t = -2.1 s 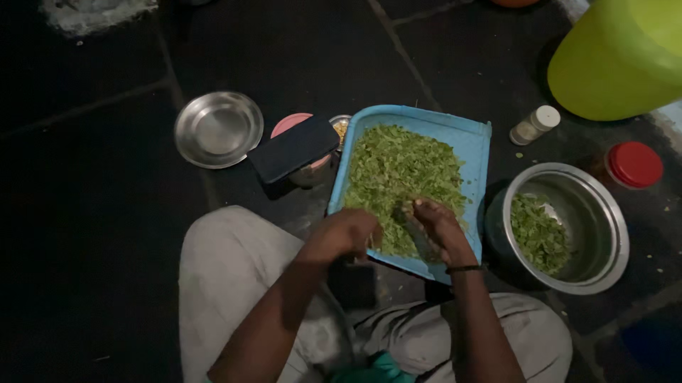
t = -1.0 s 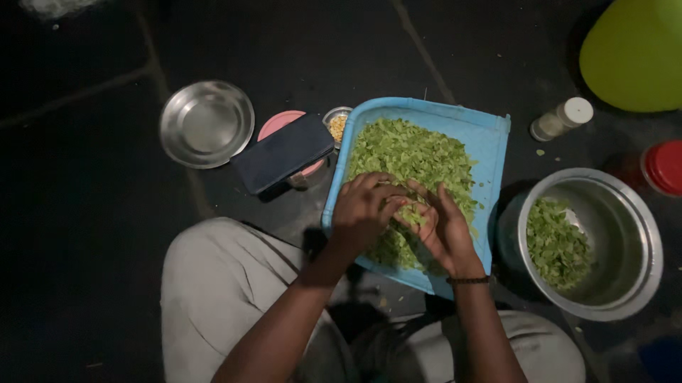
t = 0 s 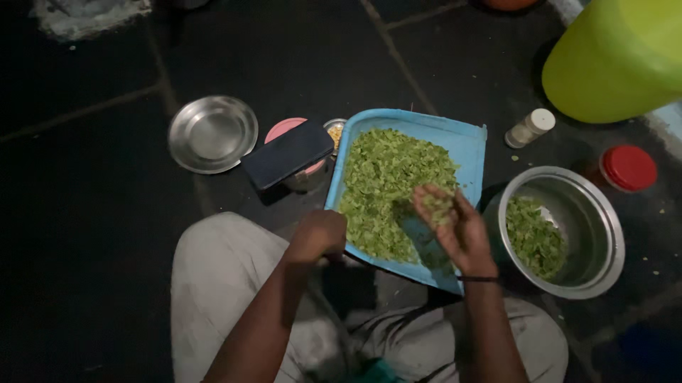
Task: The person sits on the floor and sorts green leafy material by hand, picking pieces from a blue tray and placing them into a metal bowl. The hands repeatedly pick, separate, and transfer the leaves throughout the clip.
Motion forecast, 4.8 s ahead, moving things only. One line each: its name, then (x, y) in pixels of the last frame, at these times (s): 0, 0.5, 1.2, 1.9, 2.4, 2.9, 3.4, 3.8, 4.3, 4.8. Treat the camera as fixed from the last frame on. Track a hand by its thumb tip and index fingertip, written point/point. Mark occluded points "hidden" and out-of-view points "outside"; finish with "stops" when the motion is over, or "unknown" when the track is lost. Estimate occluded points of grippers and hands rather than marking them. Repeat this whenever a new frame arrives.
handful of green leaves: (438, 207) (535, 222) (401, 210) (406, 209) (406, 207) (405, 208) (407, 205) (409, 206) (400, 203) (402, 206)
left hand: (337, 249)/(334, 242) (380, 224)/(374, 207) (387, 203)/(380, 191) (387, 201)/(384, 193) (392, 199)/(394, 193) (390, 197)/(392, 189) (364, 203)/(361, 204) (358, 252)/(361, 237) (386, 193)/(386, 194) (392, 206)/(383, 178)
right hand: (458, 189)/(430, 188) (540, 209)/(551, 202) (407, 213)/(405, 204) (423, 196)/(413, 204) (420, 195)/(409, 203) (418, 195)/(403, 203) (415, 205)/(405, 193) (406, 207)/(401, 191) (417, 197)/(400, 191) (414, 198)/(398, 194)

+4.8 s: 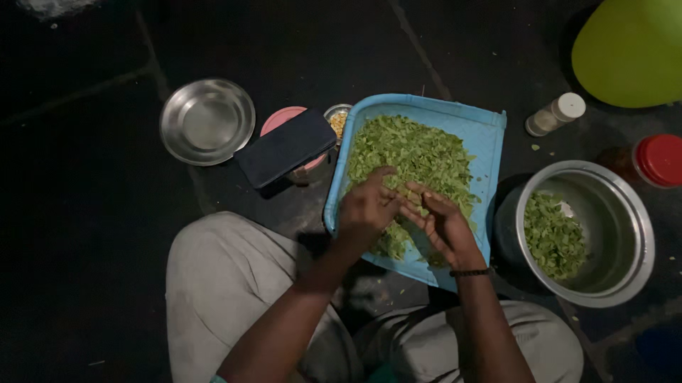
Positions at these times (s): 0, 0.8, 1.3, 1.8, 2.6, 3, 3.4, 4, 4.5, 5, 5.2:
handful of green leaves: (412, 199) (431, 205) (428, 204) (535, 217) (402, 210) (408, 211) (410, 212) (404, 200) (415, 200) stops
left hand: (402, 201)/(393, 168) (397, 235)/(420, 209) (403, 199)/(411, 196) (394, 188)/(401, 184) (385, 181)/(390, 176) (386, 181)/(390, 174) (386, 181)/(390, 174) (390, 185)/(393, 177) (393, 185)/(394, 180) (398, 193)/(408, 195) (394, 188)/(408, 190)
right hand: (427, 192)/(409, 184) (439, 185)/(422, 190) (452, 180)/(416, 187) (559, 195)/(561, 183) (400, 225)/(401, 194) (417, 200)/(415, 213) (421, 191)/(402, 196) (410, 199)/(405, 189) (427, 199)/(422, 186) (431, 202)/(422, 179) (431, 200)/(423, 179)

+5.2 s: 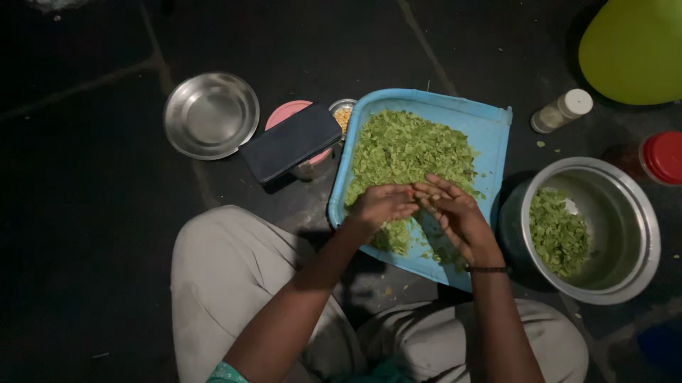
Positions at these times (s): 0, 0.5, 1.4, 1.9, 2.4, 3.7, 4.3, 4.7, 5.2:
blue plastic tray: (422, 185) (422, 185) (427, 200) (429, 201) (427, 205) (422, 188) stops
deep steel bowl: (590, 231) (590, 231) (605, 233) (605, 258) (592, 249) stops
handful of green leaves: (422, 199) (409, 203) hidden hidden hidden (418, 222) (423, 215) stops
left hand: (398, 187)/(411, 189) (393, 184)/(400, 183) (395, 268)/(393, 242) (382, 266)/(382, 237) (369, 212)/(334, 187) (403, 190)/(412, 187) (412, 206)/(414, 203) (418, 208)/(420, 197) (418, 205)/(414, 201)
right hand: (435, 199)/(427, 178) (424, 201)/(416, 195) (510, 251)/(544, 238) (520, 275)/(534, 260) (430, 277)/(435, 276) (423, 223)/(424, 212) (441, 209)/(429, 200) (428, 217)/(429, 196) (433, 218)/(429, 204)

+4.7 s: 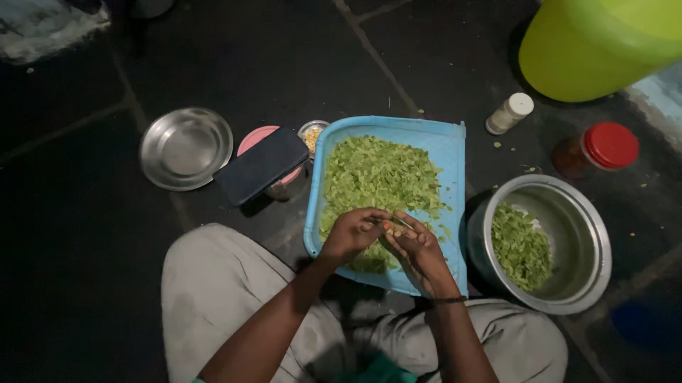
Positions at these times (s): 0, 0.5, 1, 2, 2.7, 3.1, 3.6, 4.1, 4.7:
handful of green leaves: (391, 227) (393, 231) (403, 237) (394, 238) (394, 238) (393, 233) (406, 232) (391, 238) (380, 232)
left hand: (385, 227)/(387, 216) (383, 225)/(380, 221) (384, 250)/(387, 244) (384, 229)/(387, 223) (386, 231)/(383, 223) (385, 223)/(379, 217) (375, 300)/(378, 292) (366, 218)/(382, 230) (370, 222)/(389, 208)
right hand: (396, 234)/(396, 214) (402, 235)/(398, 221) (423, 222)/(402, 222) (415, 225)/(395, 222) (409, 230)/(393, 222) (414, 228)/(396, 223) (408, 237)/(401, 215) (422, 229)/(387, 218) (391, 247)/(388, 223)

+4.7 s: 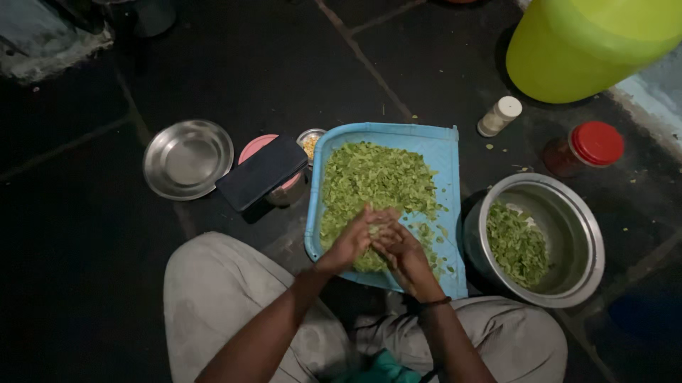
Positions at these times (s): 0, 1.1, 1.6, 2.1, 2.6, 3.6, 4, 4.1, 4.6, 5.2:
handful of green leaves: (377, 230) hidden (383, 249) (381, 260) (389, 236) (377, 235) (391, 240) (395, 240) (495, 219) hidden
left hand: (367, 220)/(385, 207) (351, 201)/(377, 205) (357, 203)/(375, 209) (365, 211)/(375, 214) (377, 224)/(382, 221) (369, 218)/(381, 221) (384, 219)/(401, 223) (386, 226)/(400, 224) (375, 231)/(385, 209) (391, 294)/(391, 269)
right hand: (389, 244)/(385, 221) (443, 231)/(450, 215) (390, 247)/(386, 244) (377, 265)/(380, 258) (401, 233)/(395, 226) (417, 225)/(411, 218) (398, 248)/(393, 225) (398, 247)/(391, 224) (486, 220)/(483, 208) (417, 260)/(417, 247)

